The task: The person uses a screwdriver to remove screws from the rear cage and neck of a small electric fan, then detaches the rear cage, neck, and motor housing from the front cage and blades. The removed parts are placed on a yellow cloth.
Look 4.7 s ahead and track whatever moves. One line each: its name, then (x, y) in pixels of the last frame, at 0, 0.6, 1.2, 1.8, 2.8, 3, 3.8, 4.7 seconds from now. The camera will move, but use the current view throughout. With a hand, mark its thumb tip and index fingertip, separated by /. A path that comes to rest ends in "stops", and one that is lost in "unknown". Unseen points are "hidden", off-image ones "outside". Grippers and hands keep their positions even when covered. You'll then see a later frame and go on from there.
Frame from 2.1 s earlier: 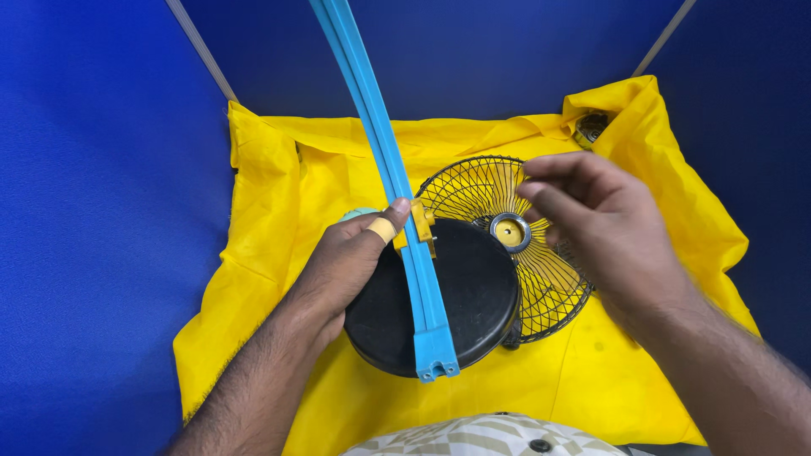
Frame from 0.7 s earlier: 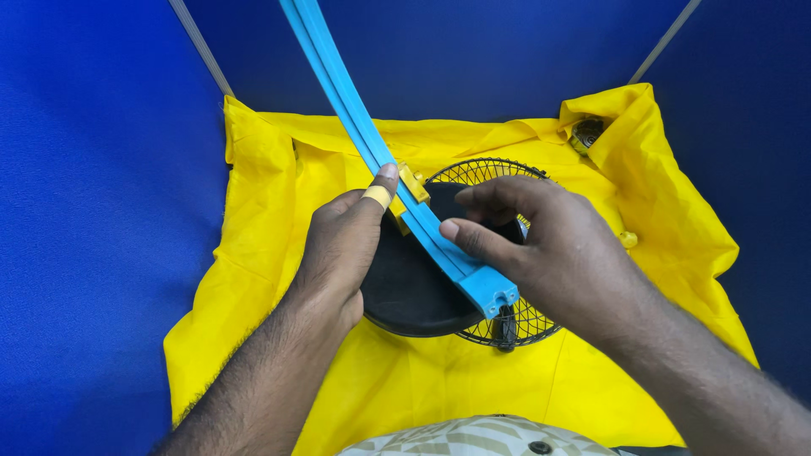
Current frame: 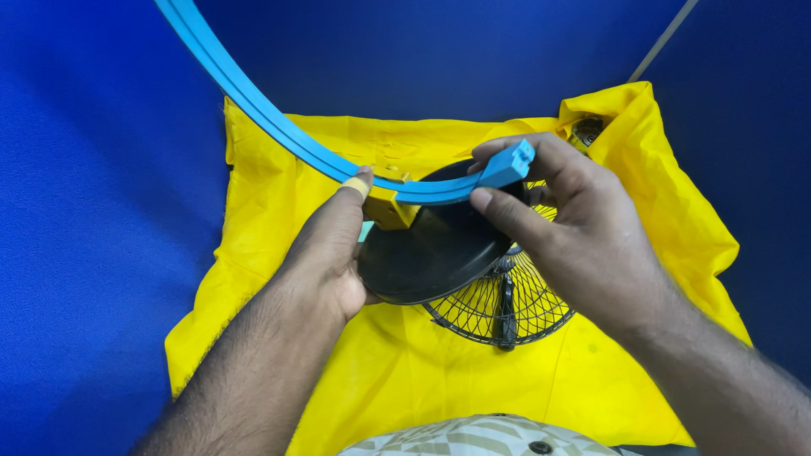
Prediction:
fan stand with black round base and blue curved arm: (403, 215) (416, 220) (389, 213) (387, 214) (387, 214) (389, 216) (409, 222) (386, 215)
black-handled screwdriver: (506, 308) (506, 308) (506, 308) (506, 308) (563, 305) (618, 289) (566, 105) (714, 136)
left hand: (360, 173)/(373, 207) (399, 204)/(415, 191) (384, 222)/(381, 190) (385, 223)/(377, 187) (382, 222)/(373, 185) (385, 224)/(373, 186) (409, 232)/(402, 207) (385, 222)/(378, 202)
right hand: (475, 201)/(477, 164) (561, 136)/(537, 150) (618, 317)/(627, 306) (563, 330)/(574, 316) (584, 321)/(595, 320) (661, 292)/(668, 294) (616, 84)/(607, 48) (792, 153)/(764, 128)

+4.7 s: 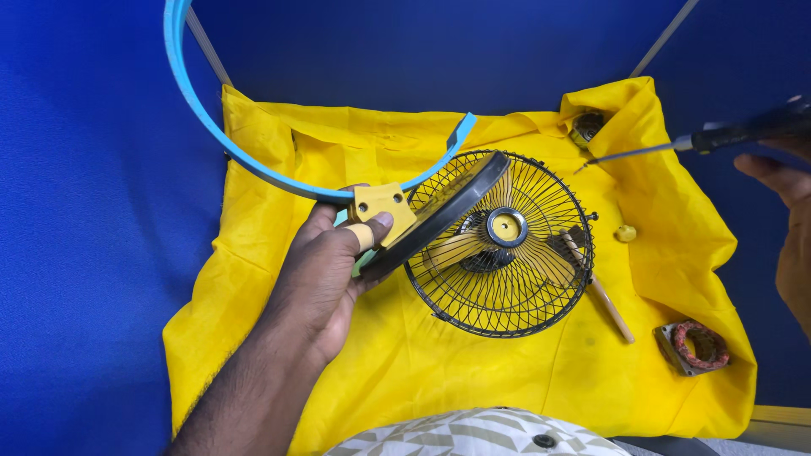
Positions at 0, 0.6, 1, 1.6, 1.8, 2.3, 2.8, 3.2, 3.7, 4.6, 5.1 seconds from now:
fan stand with black round base and blue curved arm: (385, 210) (380, 210) (381, 211) (400, 200) (396, 202) (405, 208) (407, 215) (402, 212) (400, 211) stops
black-handled screwdriver: (722, 136) (690, 204) (707, 188) (646, 91) (647, 46) (538, 111) (527, 111) (506, 105) (491, 116) (503, 102) (509, 132)
left hand: (384, 217)/(377, 196) (379, 215)/(373, 198) (383, 215)/(375, 197) (405, 204)/(387, 186) (399, 210)/(385, 190) (408, 215)/(399, 192) (411, 224)/(397, 197) (402, 219)/(399, 208) (400, 219)/(397, 207) stops
right hand: (795, 155)/(767, 129) (747, 174)/(739, 178) (801, 179)/(765, 172) (778, 85)/(724, 53) (744, 42)/(680, 35) (606, 69)/(608, 44) (566, 97)/(649, 45) (553, 96)/(622, 17) (520, 88)/(613, 20) (553, 62)/(601, 33) (537, 137)/(629, 95)

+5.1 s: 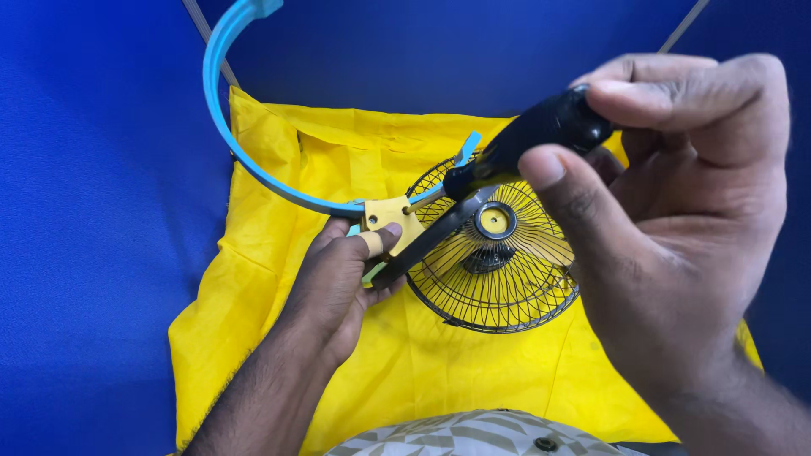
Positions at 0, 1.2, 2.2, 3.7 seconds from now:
fan stand with black round base and blue curved arm: (392, 223) (371, 241) (373, 244) (368, 229)
black-handled screwdriver: (501, 157) (477, 189) (486, 202) (493, 172)
left hand: (393, 233)/(391, 216) (374, 245)/(363, 223) (376, 249)/(366, 222) (370, 238)/(355, 210)
right hand: (531, 154)/(624, 115) (512, 200)/(564, 148) (530, 192)/(585, 164) (550, 155)/(605, 139)

